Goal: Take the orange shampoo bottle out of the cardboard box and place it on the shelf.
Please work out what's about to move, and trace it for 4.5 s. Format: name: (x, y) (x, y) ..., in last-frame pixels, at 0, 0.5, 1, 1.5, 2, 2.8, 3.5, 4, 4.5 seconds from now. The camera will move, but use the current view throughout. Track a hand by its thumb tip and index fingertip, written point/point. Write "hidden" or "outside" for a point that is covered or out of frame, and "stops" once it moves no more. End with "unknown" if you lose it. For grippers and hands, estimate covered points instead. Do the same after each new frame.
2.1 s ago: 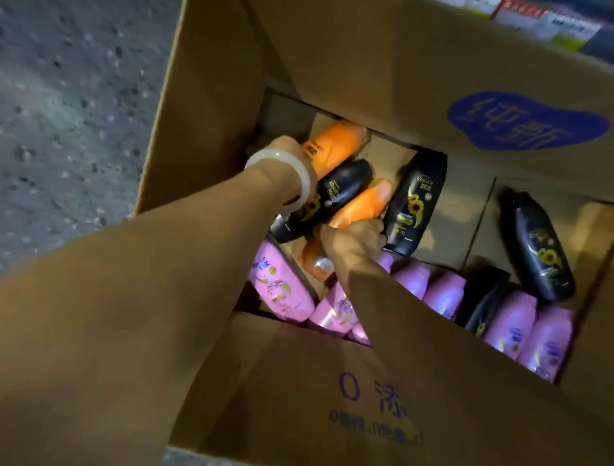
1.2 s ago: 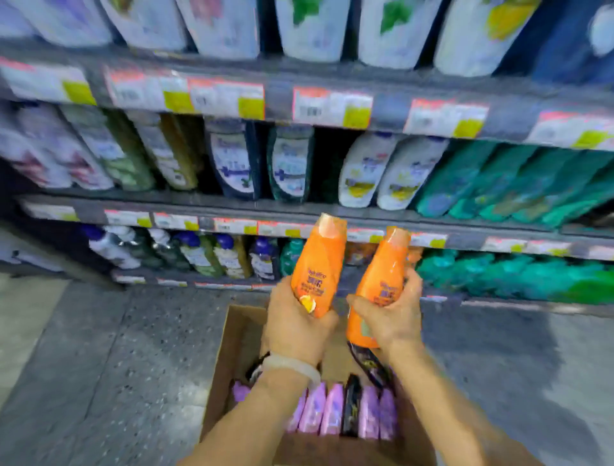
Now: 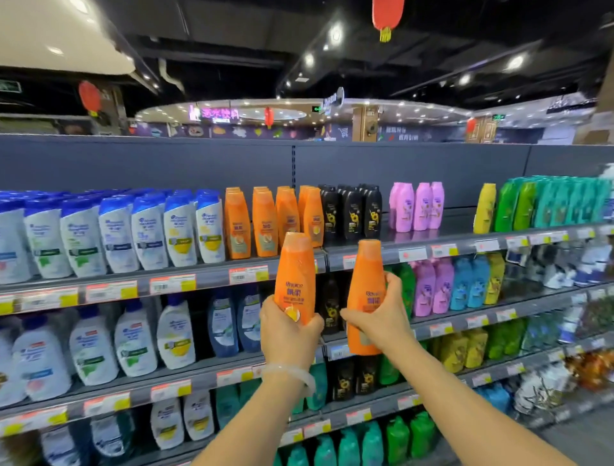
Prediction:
orange shampoo bottle: (295, 285) (296, 241) (302, 215) (299, 212) (291, 220) (295, 219) stops
orange shampoo bottle: (366, 297) (357, 252) (351, 223) (340, 218) (331, 218) (328, 219) (318, 222) stops
left hand: (316, 312)/(294, 303) (313, 260)/(291, 253) (317, 229)/(291, 223) (311, 222)/(282, 219) (303, 232)/(277, 235) (307, 236)/(295, 235) (300, 246)/(296, 237) (318, 246)/(308, 238) (317, 243)/(307, 236)
right hand: (341, 311)/(375, 271) (338, 260)/(362, 232) (338, 231)/(354, 206) (332, 225)/(342, 202) (322, 224)/(333, 203) (317, 225)/(331, 204) (305, 229)/(323, 209) (324, 238)/(325, 231) (320, 241)/(322, 232)

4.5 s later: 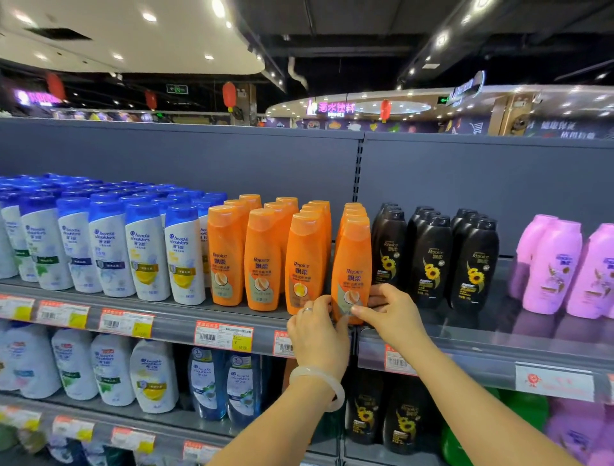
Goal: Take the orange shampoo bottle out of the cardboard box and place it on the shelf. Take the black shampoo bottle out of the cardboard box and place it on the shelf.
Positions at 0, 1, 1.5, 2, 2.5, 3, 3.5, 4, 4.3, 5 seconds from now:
left hand: (343, 308)/(330, 292) (341, 305)/(329, 292) (345, 317)/(333, 296) (233, 430)/(214, 394) outside outside outside outside outside outside
right hand: (350, 305)/(357, 290) (347, 304)/(359, 292) (357, 304)/(376, 276) (238, 432)/(235, 407) outside outside outside outside outside outside

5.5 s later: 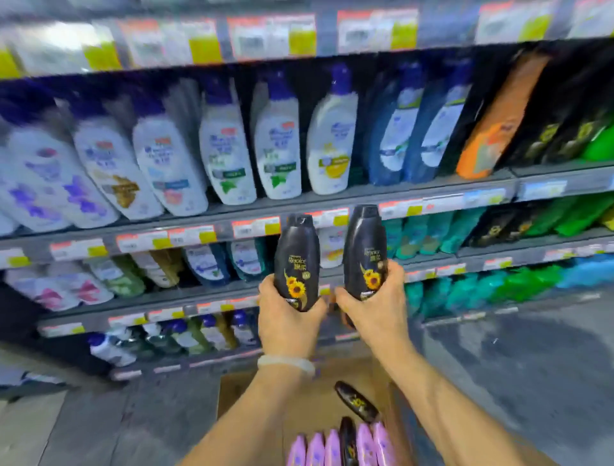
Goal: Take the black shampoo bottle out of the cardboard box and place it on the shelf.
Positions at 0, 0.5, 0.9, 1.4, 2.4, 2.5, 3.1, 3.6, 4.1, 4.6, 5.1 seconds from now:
black sunflower shampoo bottle: (296, 266) outside outside outside outside outside outside outside outside outside outside
black sunflower shampoo bottle: (365, 258) outside outside outside outside outside outside outside outside outside outside
left hand: (326, 293)/(289, 277) outside outside outside outside outside outside outside outside outside outside
right hand: (334, 290)/(372, 261) outside outside outside outside outside outside outside outside outside outside

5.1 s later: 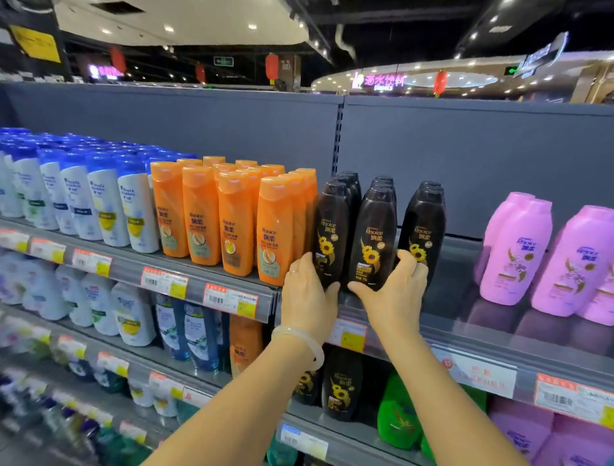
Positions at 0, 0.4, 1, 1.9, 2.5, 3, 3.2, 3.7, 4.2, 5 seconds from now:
black sunflower shampoo bottle: hidden hidden outside outside outside outside outside outside (101, 366) (291, 288)
black sunflower shampoo bottle: hidden hidden outside outside outside outside outside outside (133, 393) (398, 299)
left hand: (336, 278)/(311, 249) (237, 330)/(226, 304) outside outside outside outside outside outside (74, 411)/(77, 368) (306, 322)/(281, 279)
right hand: (353, 280)/(396, 249) (275, 296)/(289, 271) outside outside outside outside outside outside (94, 412)/(134, 395) (350, 323)/(406, 295)

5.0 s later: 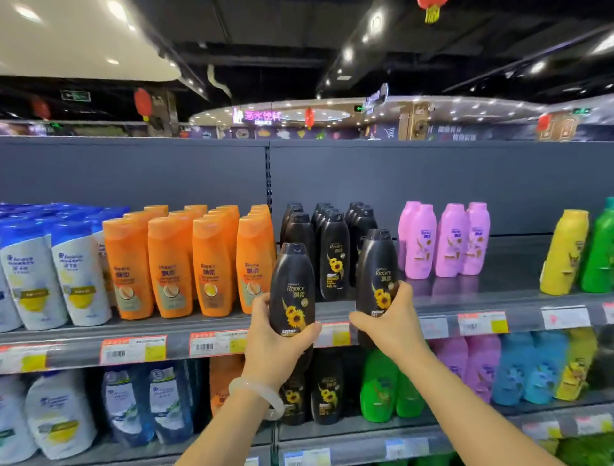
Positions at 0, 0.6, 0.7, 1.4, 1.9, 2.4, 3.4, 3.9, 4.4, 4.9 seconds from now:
black sunflower shampoo bottle: (293, 303) (307, 270) (306, 268) (300, 276) (348, 263) (370, 259) (369, 259) (369, 258) (366, 256) (371, 255)
black sunflower shampoo bottle: (377, 285) (368, 257) (367, 255) (368, 255) (378, 242) (378, 242) hidden hidden hidden hidden
left hand: (321, 322)/(290, 295) (331, 287)/(304, 263) (333, 283)/(304, 260) (327, 289)/(297, 268) (372, 280)/(344, 259) (378, 274)/(363, 257) (367, 284)/(357, 284) (367, 282)/(352, 286) (365, 281)/(347, 286) (345, 257)/(329, 259)
right hand: (350, 314)/(380, 281) (346, 277)/(373, 260) (346, 277)/(373, 261) (359, 283)/(392, 259) (349, 270)/(349, 264) (370, 268)/(375, 256) (373, 288)/(374, 266) (373, 284)/(375, 264) (371, 283)/(375, 262) (380, 247)/(389, 232)

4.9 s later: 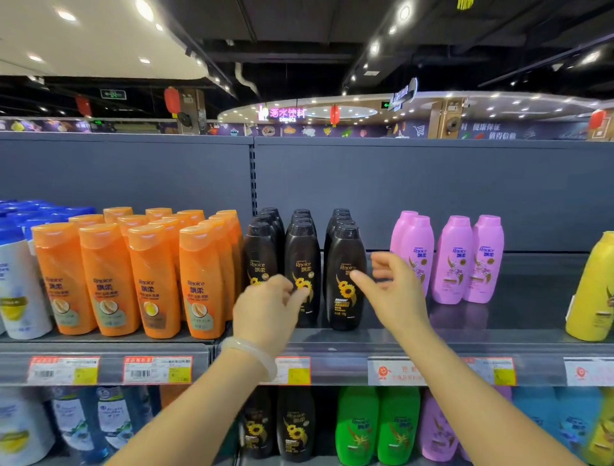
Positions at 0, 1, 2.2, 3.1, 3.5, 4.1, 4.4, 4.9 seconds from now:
orange shampoo bottle: (154, 282) (154, 282) (154, 282) (154, 282) (129, 281) (128, 271) stops
orange shampoo bottle: (202, 282) (202, 282) (202, 282) (202, 282) (193, 281) (186, 298) stops
black sunflower shampoo bottle: (261, 269) (259, 280) stops
black sunflower shampoo bottle: (302, 272) (286, 279) (291, 284) (288, 288) (288, 288) (288, 288) (286, 285) (297, 285)
black sunflower shampoo bottle: (345, 277) (345, 277) (342, 285) (325, 284) (325, 284) (325, 284) (325, 287) (334, 286)
left hand: (306, 281)/(291, 280) (270, 231)/(261, 224) (304, 241)/(303, 222) (163, 201)/(166, 202) (140, 227)/(146, 203) (188, 207)/(185, 199) (297, 231)/(295, 211) (320, 237)/(312, 232)
right hand: (352, 270)/(368, 250) (281, 235)/(289, 227) (335, 240)/(336, 230) (263, 209)/(267, 207) (170, 227)/(190, 213) (227, 196)/(239, 197) (329, 249)/(349, 224) (334, 260)/(338, 240)

